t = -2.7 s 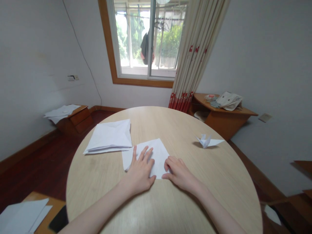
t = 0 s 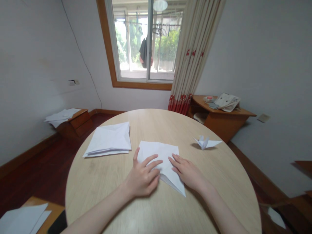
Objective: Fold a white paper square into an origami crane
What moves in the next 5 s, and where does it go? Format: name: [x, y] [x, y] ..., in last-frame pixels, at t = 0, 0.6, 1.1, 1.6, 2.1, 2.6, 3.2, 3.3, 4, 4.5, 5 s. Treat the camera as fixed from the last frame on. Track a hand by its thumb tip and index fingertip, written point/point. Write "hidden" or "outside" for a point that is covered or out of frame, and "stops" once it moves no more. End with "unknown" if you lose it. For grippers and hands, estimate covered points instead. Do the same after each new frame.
partly folded white paper square: [160, 164] [162, 162] [163, 161] [161, 163] [163, 159] [163, 158] [164, 157] [164, 155] [166, 157] [164, 157] [162, 157]
left hand: [160, 176]/[160, 175] [160, 177]/[158, 177] [153, 169]/[154, 168] [146, 164]/[151, 166] [158, 176]/[159, 167] [159, 184]/[157, 170] [156, 172]/[155, 173] stops
right hand: [173, 168]/[168, 158] [182, 170]/[166, 159] [174, 168]/[166, 160] [168, 180]/[163, 165] [168, 187]/[164, 163] [166, 184]/[164, 164] [175, 174]/[167, 173] [175, 170]/[172, 175] [179, 169]/[177, 174] [176, 157]/[176, 151] [179, 150]/[179, 155]

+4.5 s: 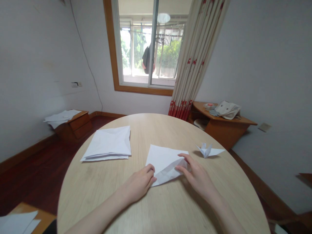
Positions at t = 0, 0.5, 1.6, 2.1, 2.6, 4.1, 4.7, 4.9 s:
partly folded white paper square: [165, 164] [163, 165] [163, 169] [162, 169] [162, 169] [156, 163] stops
left hand: [155, 177]/[154, 180] [155, 178]/[154, 181] [157, 193]/[163, 184] [157, 194]/[166, 184] [158, 193]/[165, 182] [155, 179]/[161, 175] stops
right hand: [178, 165]/[178, 158] [181, 158]/[181, 163] [169, 168]/[169, 171] [167, 168]/[167, 170] [166, 168]/[165, 170] [168, 175]/[170, 181] [165, 184]/[167, 192] [165, 187]/[165, 196]

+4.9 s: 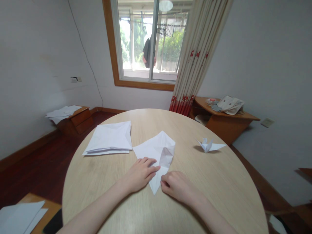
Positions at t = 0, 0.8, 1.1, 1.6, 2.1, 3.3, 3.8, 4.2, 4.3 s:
partly folded white paper square: [156, 158] [156, 158] [156, 158] [157, 157] [159, 159] [162, 156] [162, 156] [160, 158] [158, 157]
left hand: [154, 173]/[161, 169] [154, 173]/[161, 169] [155, 173]/[161, 169] [160, 185]/[161, 170] [160, 191]/[162, 169] [150, 183]/[166, 174] [156, 176]/[165, 173] [162, 179]/[165, 175] [162, 179]/[164, 176]
right hand: [165, 180]/[166, 189] [161, 193]/[161, 200] [161, 194]/[163, 201] [164, 169]/[161, 171] [174, 163]/[165, 159] [181, 165]/[176, 169] [184, 169]/[177, 172] [179, 172]/[174, 175] [179, 173]/[173, 176]

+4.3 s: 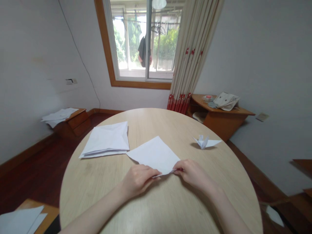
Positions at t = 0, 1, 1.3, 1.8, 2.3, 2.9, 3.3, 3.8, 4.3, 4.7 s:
left hand: [159, 178]/[161, 175] [150, 162]/[151, 155] [153, 164]/[156, 156] [158, 170]/[158, 155] [156, 169]/[158, 150] [154, 166]/[152, 145] [153, 166]/[152, 145] [152, 162]/[147, 141] [151, 161]/[144, 140] unknown
right hand: [177, 171]/[171, 174] [169, 168]/[172, 175] [166, 171]/[169, 177] [166, 171]/[168, 173] [166, 170]/[168, 172] [168, 167]/[168, 172] [168, 167]/[167, 172] [166, 167]/[166, 169] [158, 166]/[160, 168] [156, 165]/[159, 166]

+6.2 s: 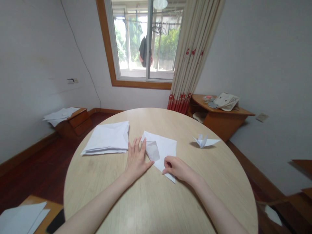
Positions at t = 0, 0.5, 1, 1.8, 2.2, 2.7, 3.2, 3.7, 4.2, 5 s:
left hand: [151, 159]/[146, 139] [151, 159]/[146, 139] [151, 159]/[146, 139] [151, 159]/[149, 141] [152, 158]/[152, 142] [156, 162]/[157, 155] [152, 160]/[151, 163] [154, 167]/[150, 163] [151, 165]/[150, 160] [143, 157]/[148, 154]
right hand: [162, 171]/[168, 169] [168, 177]/[173, 171] [172, 181]/[176, 174] [168, 170]/[171, 171] [164, 163]/[158, 158] [163, 163]/[156, 158] [163, 163]/[157, 157] [162, 161]/[157, 156] [163, 163]/[157, 157] [164, 182]/[159, 162]

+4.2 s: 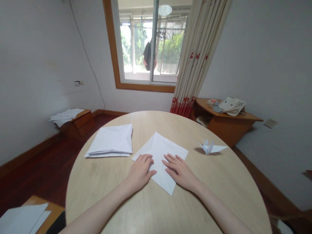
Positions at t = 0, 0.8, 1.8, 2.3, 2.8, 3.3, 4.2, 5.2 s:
left hand: [154, 171]/[154, 165] [146, 161]/[152, 159] [160, 182]/[157, 179] [155, 172]/[156, 174] [154, 170]/[156, 172] [157, 174]/[160, 172] [160, 181]/[164, 179] [160, 181]/[164, 175]
right hand: [167, 169]/[161, 162] [168, 189]/[162, 168] [169, 196]/[162, 167] [177, 187]/[167, 172] [179, 168]/[177, 171] [178, 162]/[180, 147] [171, 166]/[178, 147] [171, 165]/[174, 149]

